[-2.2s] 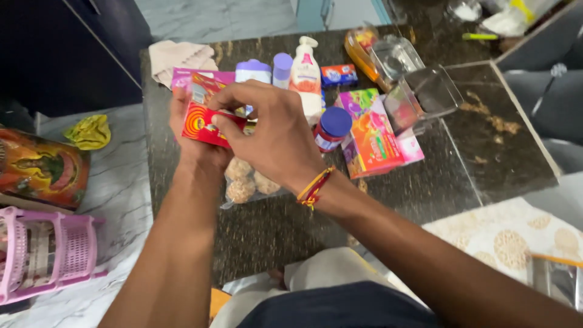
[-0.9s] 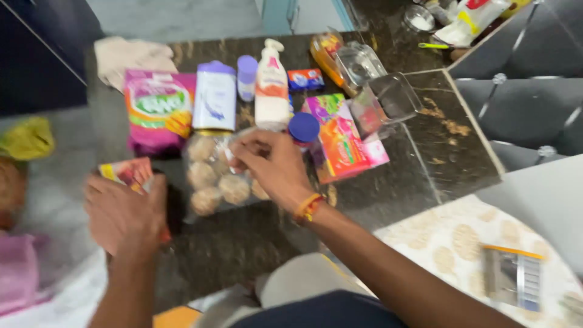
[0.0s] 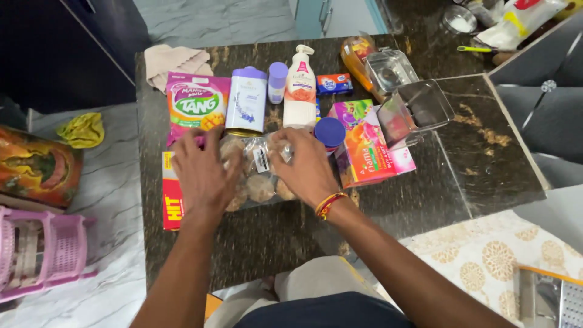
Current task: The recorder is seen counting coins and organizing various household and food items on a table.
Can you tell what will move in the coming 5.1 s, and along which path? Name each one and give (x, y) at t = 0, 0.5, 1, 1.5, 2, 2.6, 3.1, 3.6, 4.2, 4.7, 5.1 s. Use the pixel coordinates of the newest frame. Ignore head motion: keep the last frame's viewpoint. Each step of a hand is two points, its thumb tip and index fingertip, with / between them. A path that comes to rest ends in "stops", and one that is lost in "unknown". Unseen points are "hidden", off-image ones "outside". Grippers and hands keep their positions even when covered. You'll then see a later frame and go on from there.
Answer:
left hand: (239, 153)/(220, 129) (242, 157)/(232, 131) (243, 158)/(234, 134) (240, 162)/(230, 136) (197, 158)/(171, 133) (197, 158)/(170, 134) (196, 158)/(172, 136) (209, 119)/(178, 95) (251, 58)/(212, 27) (269, 74)/(233, 40) (264, 90)/(232, 61)
right hand: (274, 155)/(279, 137) (257, 181)/(249, 147) (254, 158)/(277, 121) (245, 190)/(257, 145) (314, 124)/(325, 84) (335, 150)/(318, 115) (360, 123)/(348, 104) (317, 78)/(329, 63) (273, 37)/(293, 16) (305, 42)/(333, 13) (280, 48)/(299, 4)

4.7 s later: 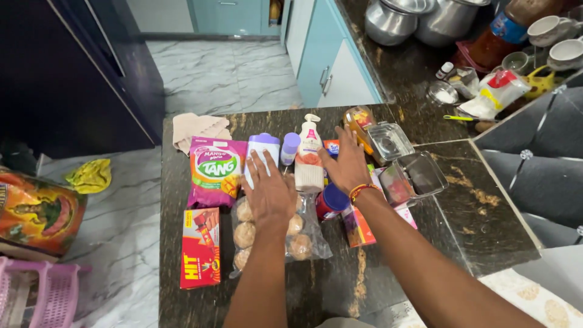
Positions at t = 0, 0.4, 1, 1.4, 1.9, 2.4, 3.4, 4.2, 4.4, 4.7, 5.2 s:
left hand: (291, 177)/(262, 151) (284, 186)/(258, 162) (292, 172)/(258, 150) (275, 163)/(253, 150) (240, 174)/(212, 151) (231, 170)/(213, 153) (273, 175)/(260, 152) (264, 188)/(258, 180) (252, 192)/(228, 168) (229, 205)/(189, 186) (230, 206)/(191, 186)
right hand: (320, 151)/(341, 127) (298, 152)/(313, 118) (292, 175)/(307, 131) (299, 175)/(311, 139) (314, 156)/(312, 133) (295, 170)/(303, 135) (291, 188)/(303, 142) (308, 162)/(310, 159) (319, 159)/(329, 144) (313, 161)/(336, 153) (313, 159)/(327, 147)

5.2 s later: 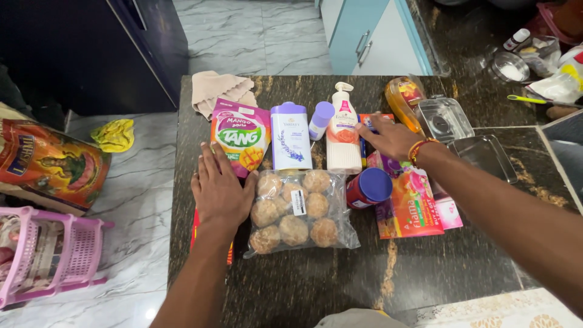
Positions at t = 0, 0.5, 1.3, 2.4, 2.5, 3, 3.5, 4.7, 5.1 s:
left hand: (256, 174)/(212, 144) (256, 172)/(214, 143) (305, 132)/(282, 97) (305, 152)/(299, 130) (304, 146)/(292, 115) (297, 147)/(278, 116) (273, 127)/(253, 99) (253, 146)/(222, 118) (254, 154)/(224, 126)
right hand: (359, 128)/(375, 115) (354, 126)/(370, 114) (328, 100)/(341, 73) (337, 147)/(337, 130) (340, 141)/(343, 121) (338, 154)/(348, 118) (349, 111)/(350, 105) (346, 100)/(351, 107) (331, 141)/(341, 108)

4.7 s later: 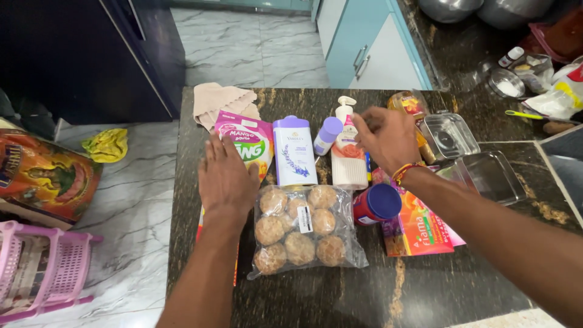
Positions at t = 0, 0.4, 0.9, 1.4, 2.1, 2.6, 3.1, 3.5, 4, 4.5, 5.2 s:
red HIT box: (200, 228) (200, 228) (200, 228) (200, 228) (200, 228) (200, 228) (170, 263) (221, 211) stops
pale pink cloth: (224, 101) (224, 101) (224, 101) (224, 101) (224, 101) (224, 101) (224, 101) (224, 101) (223, 83) (222, 87) (286, 123)
left hand: (255, 165)/(223, 135) (255, 174)/(225, 143) (264, 143)/(247, 135) (249, 167)/(248, 146) (246, 185)/(214, 161) (258, 191)/(217, 164) (239, 186)/(211, 158) (279, 179)/(265, 149) (222, 102)/(211, 96) (213, 102)/(205, 101) (273, 104)/(251, 94)
right hand: (353, 120)/(358, 126) (335, 159)/(345, 126) (362, 112)/(362, 110) (336, 140)/(331, 113) (363, 132)/(365, 133) (286, 225)/(290, 185) (290, 208)/(318, 166) (287, 191)/(306, 151) (285, 179)/(294, 141) (286, 179)/(289, 143) (310, 130)/(305, 127)

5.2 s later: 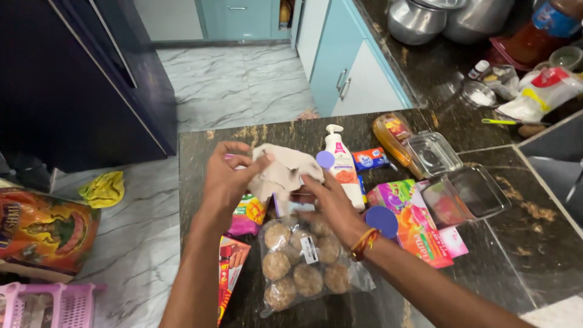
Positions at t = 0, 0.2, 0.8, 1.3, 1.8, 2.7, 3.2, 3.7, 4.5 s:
pale pink cloth: (282, 171) (295, 193) (296, 196) (287, 177) (297, 201) (293, 221) (268, 198) (277, 200) (272, 223)
left hand: (270, 159)/(248, 152) (293, 187)/(286, 188) (265, 180)/(258, 185) (258, 208)/(248, 187) (285, 181)/(270, 157) (290, 227)/(284, 210) (233, 194)/(231, 188) (264, 209)/(257, 195) (261, 221)/(253, 211)
right hand: (306, 178)/(301, 173) (302, 183)/(292, 183) (301, 198)/(298, 180) (287, 201)/(275, 180) (300, 198)/(292, 186) (298, 228)/(297, 210) (293, 199)/(295, 190) (288, 210)/(284, 191) (297, 219)/(293, 210)

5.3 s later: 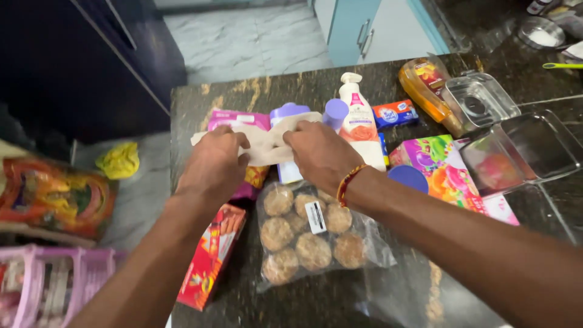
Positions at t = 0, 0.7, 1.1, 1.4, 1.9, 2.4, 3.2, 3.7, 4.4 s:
pale pink cloth: (265, 143) (277, 166) (292, 162) (272, 104) (275, 125) (273, 94) (332, 26) (345, 100) (366, 70)
left hand: (246, 157)/(246, 147) (255, 178)/(244, 170) (265, 169)/(256, 166) (242, 111)/(236, 102) (253, 141)/(257, 129) (255, 103)/(245, 98) (303, 44)/(289, 35) (328, 109)/(320, 103) (337, 71)/(329, 68)
right hand: (298, 152)/(295, 151) (308, 175)/(306, 171) (321, 163)/(319, 154) (301, 112)/(297, 103) (303, 137)/(299, 134) (298, 99)/(291, 89) (366, 36)/(364, 10) (362, 115)/(355, 86) (385, 86)/(390, 65)

